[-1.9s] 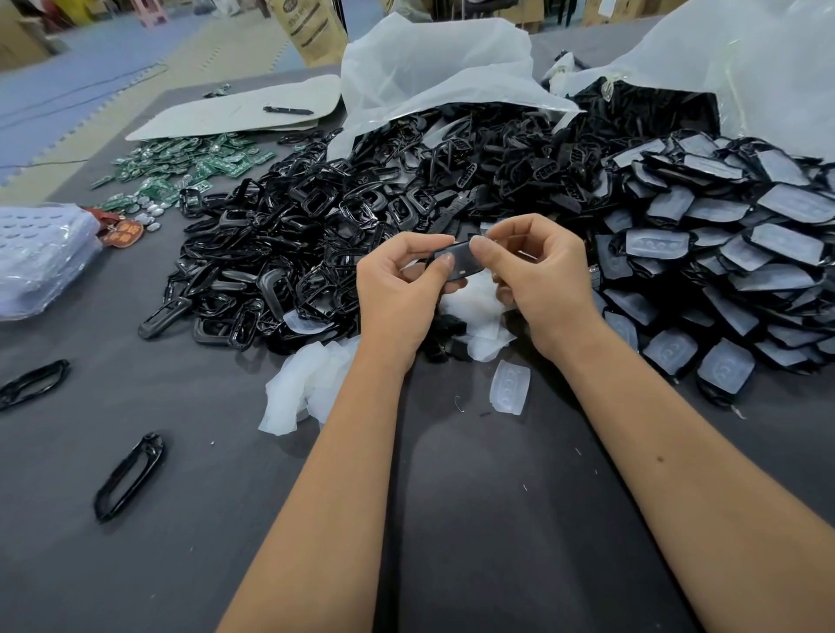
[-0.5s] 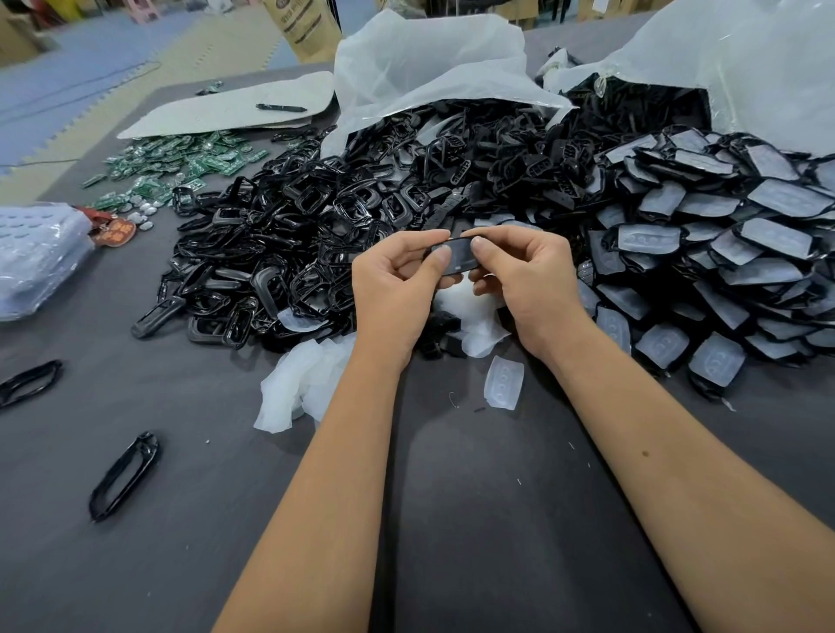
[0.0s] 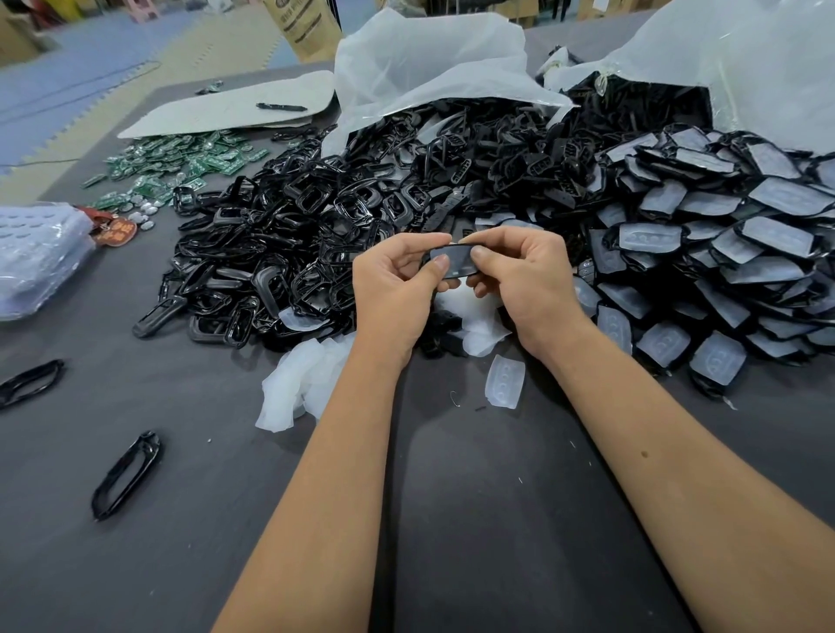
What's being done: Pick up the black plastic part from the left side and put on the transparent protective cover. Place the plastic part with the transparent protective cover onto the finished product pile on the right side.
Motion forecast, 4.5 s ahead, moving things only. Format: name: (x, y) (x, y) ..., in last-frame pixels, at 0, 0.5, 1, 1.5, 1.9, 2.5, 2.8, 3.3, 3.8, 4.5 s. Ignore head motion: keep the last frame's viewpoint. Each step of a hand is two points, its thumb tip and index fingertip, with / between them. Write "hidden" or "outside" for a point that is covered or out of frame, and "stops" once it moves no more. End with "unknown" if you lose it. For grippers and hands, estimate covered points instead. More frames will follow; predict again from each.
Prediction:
black plastic shell with translucent cover: (454, 260) (438, 255) (442, 229) (435, 232) (440, 236) (455, 241) (457, 226) (631, 155) (661, 164) (701, 177)
left hand: (443, 263)/(451, 243) (421, 260)/(429, 242) (428, 245)/(429, 234) (421, 242)/(425, 239) (426, 248)/(430, 246) (440, 250)/(444, 245) (439, 238)/(444, 234) (604, 169)/(612, 174) (619, 185)/(618, 193) (370, 273)/(371, 250)
right hand: (477, 256)/(464, 249) (454, 252)/(448, 239) (457, 246)/(453, 256) (452, 265)/(452, 231) (459, 270)/(460, 236) (470, 254)/(471, 221) (474, 245)/(475, 207) (665, 169)/(626, 160) (749, 160)/(689, 154) (448, 259)/(400, 232)

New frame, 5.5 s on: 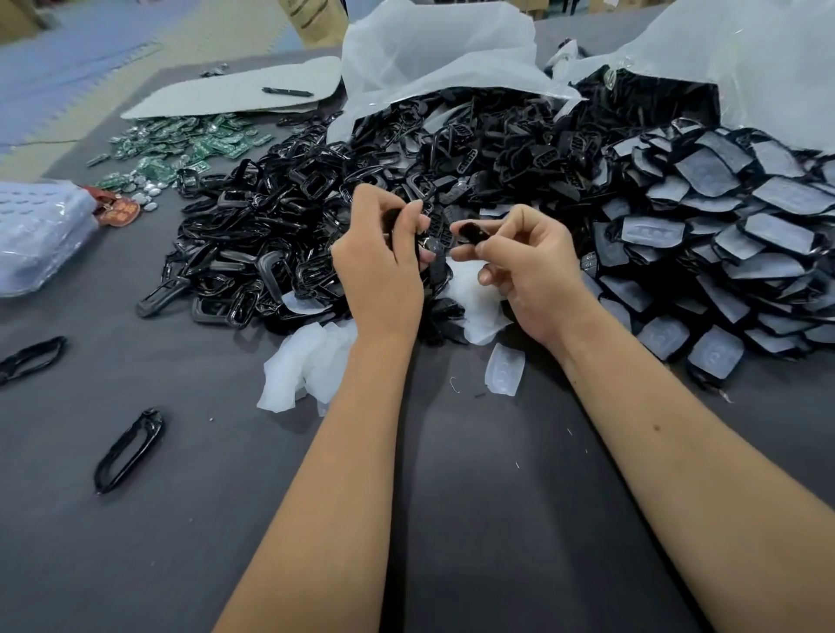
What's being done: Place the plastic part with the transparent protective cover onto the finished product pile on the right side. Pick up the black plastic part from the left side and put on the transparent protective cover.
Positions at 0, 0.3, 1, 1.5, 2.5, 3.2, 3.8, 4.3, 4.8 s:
black plastic shell: (402, 228) (417, 237) (437, 240) (443, 242) (465, 249) (425, 236) (409, 225) (413, 227) (421, 231)
small black button insert: (474, 234) (482, 227) (460, 237) (448, 244) hidden hidden hidden hidden hidden
translucent protective cover: hidden hidden hidden hidden hidden (460, 232) (491, 235) hidden hidden
left hand: (404, 202)/(400, 217) (414, 211)/(423, 231) (431, 232)/(430, 231) (417, 243)/(425, 236) (451, 250)/(441, 243) (421, 238)/(409, 232) (394, 234)/(389, 227) (398, 235)/(392, 227) (407, 237)/(401, 229)
right hand: (479, 255)/(507, 248) (477, 238)/(503, 238) (465, 246)/(471, 233) (470, 239)/(468, 239) (468, 244)/(487, 243) (477, 243)/(484, 234) (457, 259)/(477, 209) (472, 228)/(466, 229) (485, 222)/(451, 230)

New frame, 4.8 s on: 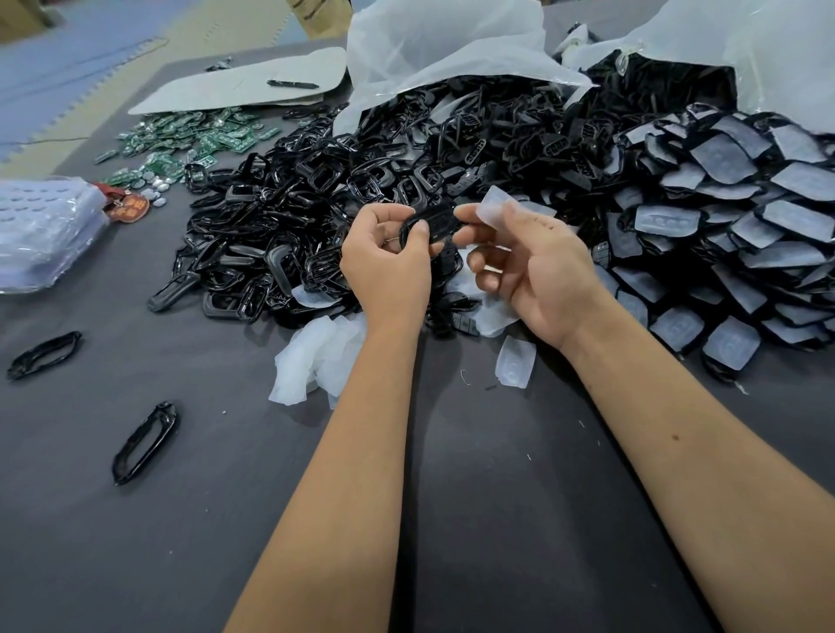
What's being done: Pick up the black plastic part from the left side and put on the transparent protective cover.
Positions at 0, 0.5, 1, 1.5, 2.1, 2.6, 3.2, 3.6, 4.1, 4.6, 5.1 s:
black plastic shell: (429, 223) (440, 227) (420, 224) (410, 224) (413, 221) (411, 212) (454, 233) (453, 230) (454, 233) (461, 235) (464, 237)
translucent protective cover: (496, 207) (489, 211) (480, 206) (486, 192) stops
translucent protective cover: hidden hidden hidden hidden (485, 229) (486, 234) (500, 206) (478, 204) (471, 232) (465, 233) (465, 236)
left hand: (415, 229)/(410, 222) (428, 231)/(425, 221) (408, 228)/(404, 219) (397, 229)/(394, 219) (396, 226)/(393, 218) (396, 214)/(393, 206) (437, 239)/(442, 225) (434, 239)/(444, 219) (426, 239)/(455, 218) (430, 241)/(458, 225) (450, 243)/(460, 224)
right hand: (494, 212)/(460, 222) (487, 214)/(488, 224) (488, 250)/(491, 186) (451, 285)/(476, 277) (487, 221)/(494, 206) (481, 228)/(497, 205) (485, 223)/(488, 222) (495, 208)/(497, 214) (488, 221)/(496, 212) (477, 225)/(490, 228) (479, 220)/(489, 228)

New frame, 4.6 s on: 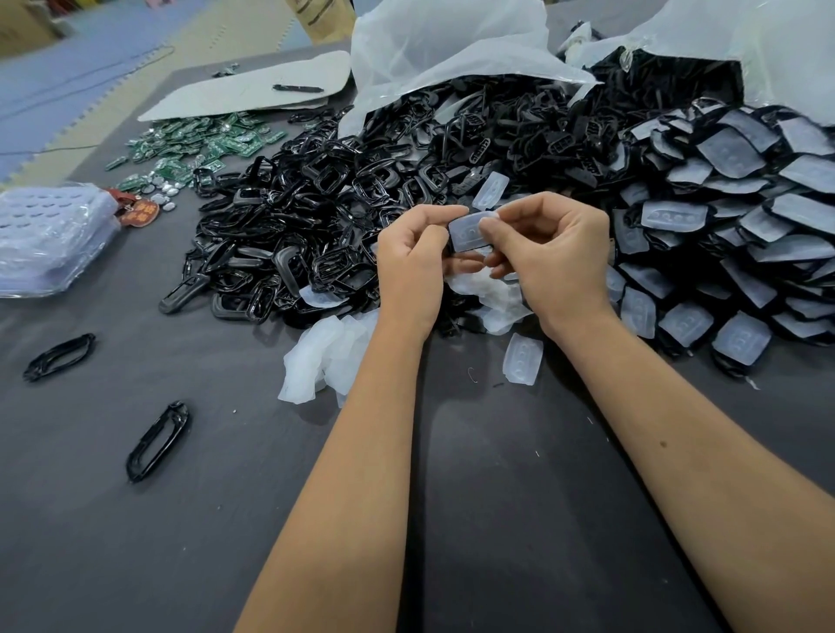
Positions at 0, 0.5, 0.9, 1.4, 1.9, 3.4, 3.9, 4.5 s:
black plastic shell: (467, 234) (470, 236) (473, 237) (475, 236) (477, 236) (472, 241) (463, 236) (467, 212)
left hand: (436, 240)/(464, 224) (456, 241)/(465, 223) (462, 239)/(466, 224) (459, 241)/(468, 223) (459, 240)/(467, 225) (465, 241)/(465, 226) (460, 248)/(459, 226) (448, 221)/(457, 219)

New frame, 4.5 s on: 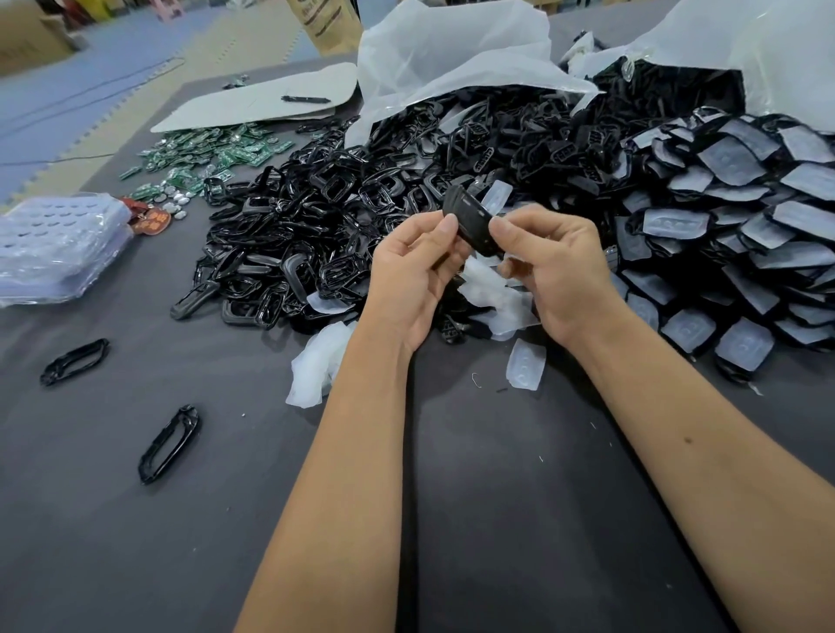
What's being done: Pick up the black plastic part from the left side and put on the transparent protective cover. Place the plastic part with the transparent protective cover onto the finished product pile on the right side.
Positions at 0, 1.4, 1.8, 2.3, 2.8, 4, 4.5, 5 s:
black plastic shell: (471, 221) (472, 231) (483, 219) (683, 134) hidden (693, 192) stops
black plastic shell: hidden hidden hidden hidden hidden (396, 243) (424, 231) (451, 234)
small black button insert: hidden hidden hidden hidden hidden (480, 218) (495, 227) (513, 232)
left hand: (452, 230)/(461, 228) (451, 228)/(469, 230) (461, 223)/(470, 222) (641, 129)/(639, 187) (561, 203)/(559, 203) (390, 249)/(396, 230) (424, 221)/(421, 200) (439, 240)/(431, 223)
right hand: (489, 225)/(489, 235) (486, 257)/(483, 213) (499, 249)/(499, 207) (707, 145)/(685, 123) (629, 165)/(601, 163) (478, 237)/(475, 229) (482, 243)/(483, 222) (500, 235)/(516, 240)

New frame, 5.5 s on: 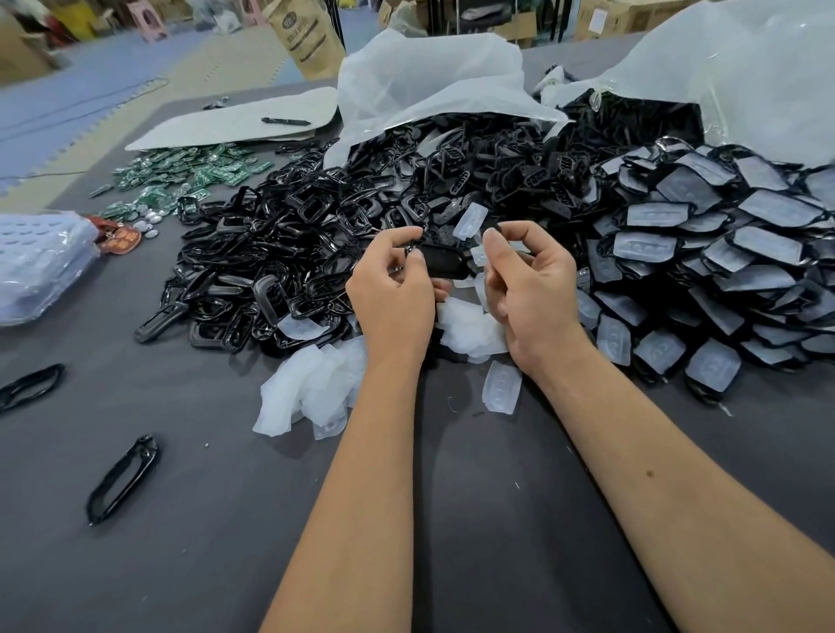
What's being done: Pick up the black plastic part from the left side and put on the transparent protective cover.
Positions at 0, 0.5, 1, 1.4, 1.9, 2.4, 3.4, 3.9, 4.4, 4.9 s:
black plastic shell: (437, 261) (452, 252) (454, 255) (419, 241) (327, 248) stops
small black button insert: (491, 231) (462, 251) (463, 253) (468, 264) (462, 275) (464, 274) (466, 253) (470, 257) (464, 259) (462, 255)
black plastic shell: hidden hidden hidden hidden hidden (383, 248) (460, 257) stops
left hand: (408, 256)/(419, 238) (423, 255)/(431, 243) (417, 259)/(431, 245) (401, 253)/(397, 236) (377, 279)/(373, 227) (390, 253)/(395, 258) (443, 266)/(465, 251) (435, 266)/(447, 245) (443, 267)/(448, 253) (446, 263)/(440, 252)
right hand: (485, 238)/(488, 245) (472, 252)/(483, 248) (475, 246)/(481, 249) (484, 251)/(487, 259) (474, 261)/(475, 265) (475, 262)/(477, 267) (474, 252)/(478, 248) (484, 254)/(483, 244) (483, 253)/(487, 252) (473, 252)/(484, 251)

